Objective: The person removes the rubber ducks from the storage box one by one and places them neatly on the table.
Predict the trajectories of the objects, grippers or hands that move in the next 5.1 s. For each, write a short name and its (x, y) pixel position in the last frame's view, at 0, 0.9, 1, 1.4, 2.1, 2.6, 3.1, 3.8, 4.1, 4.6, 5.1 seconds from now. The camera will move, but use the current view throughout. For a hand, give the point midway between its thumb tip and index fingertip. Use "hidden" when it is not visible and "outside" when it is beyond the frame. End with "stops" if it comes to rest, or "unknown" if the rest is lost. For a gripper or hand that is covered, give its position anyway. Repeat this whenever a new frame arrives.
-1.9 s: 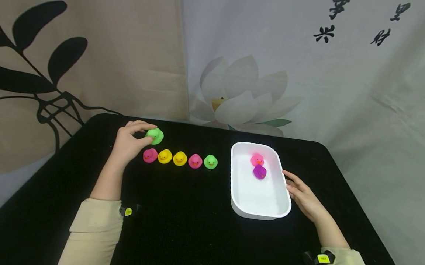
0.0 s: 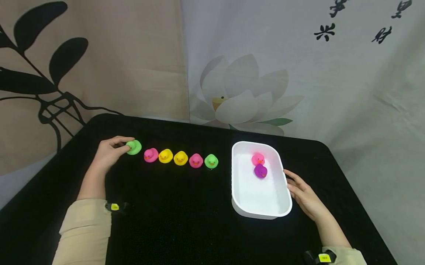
left hand: (128, 141) (130, 146) (130, 146) (130, 146) (129, 142) (142, 132) (169, 135) (209, 156) (227, 165) (247, 170) (259, 170)

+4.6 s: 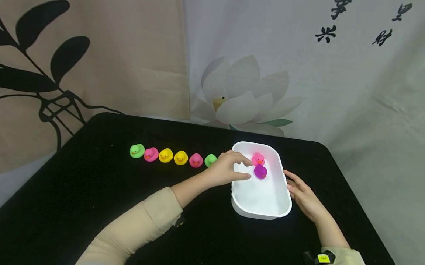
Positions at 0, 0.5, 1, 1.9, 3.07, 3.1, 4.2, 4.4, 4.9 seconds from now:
purple rubber duck: (260, 172) (260, 172) (262, 171) (263, 172) (257, 165) (256, 165) (217, 157) (209, 153) (188, 149)
left hand: (247, 171) (259, 170) (262, 169) (263, 171) (257, 164) (256, 164) (215, 154) (206, 151) (184, 147)

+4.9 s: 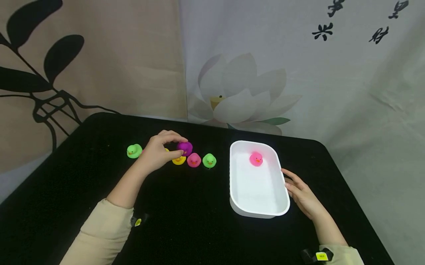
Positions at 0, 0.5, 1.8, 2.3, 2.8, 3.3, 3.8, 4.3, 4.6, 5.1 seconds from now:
purple rubber duck: (185, 149) (167, 143) (122, 137) (116, 143) (117, 148) stops
left hand: (181, 147) (163, 140) (116, 133) (111, 138) (112, 142) (114, 145) (115, 144) (114, 143) (111, 139) (123, 129)

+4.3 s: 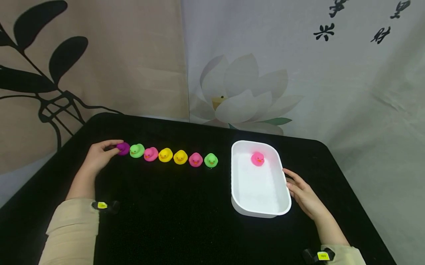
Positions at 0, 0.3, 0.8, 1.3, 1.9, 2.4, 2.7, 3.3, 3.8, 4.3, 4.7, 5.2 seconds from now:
left hand: (117, 143) (115, 139) (126, 129) (150, 130) (180, 146) (210, 164) (224, 166) (243, 164) (253, 162) (256, 159) stops

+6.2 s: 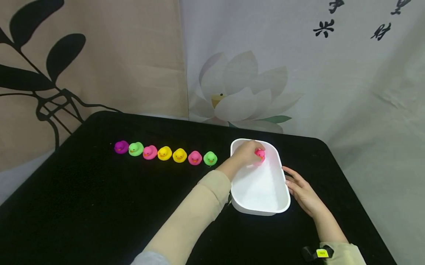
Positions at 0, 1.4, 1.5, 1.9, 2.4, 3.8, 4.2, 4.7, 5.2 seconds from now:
pink rubber duck: (260, 155) (247, 156) (244, 156) (229, 150) (213, 145) (156, 140) (137, 137) (119, 135) (111, 136)
left hand: (259, 154) (247, 154) (244, 154) (229, 149) (211, 144) (152, 141) (133, 139) (115, 135) (106, 135)

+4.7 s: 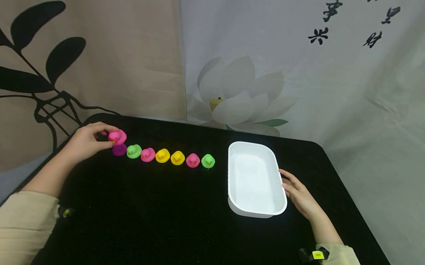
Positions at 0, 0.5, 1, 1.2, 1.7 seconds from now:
pink rubber duck: (118, 137) (109, 138) (106, 143) (106, 144) hidden
left hand: (114, 137) (105, 137) (102, 141) (101, 142) unknown

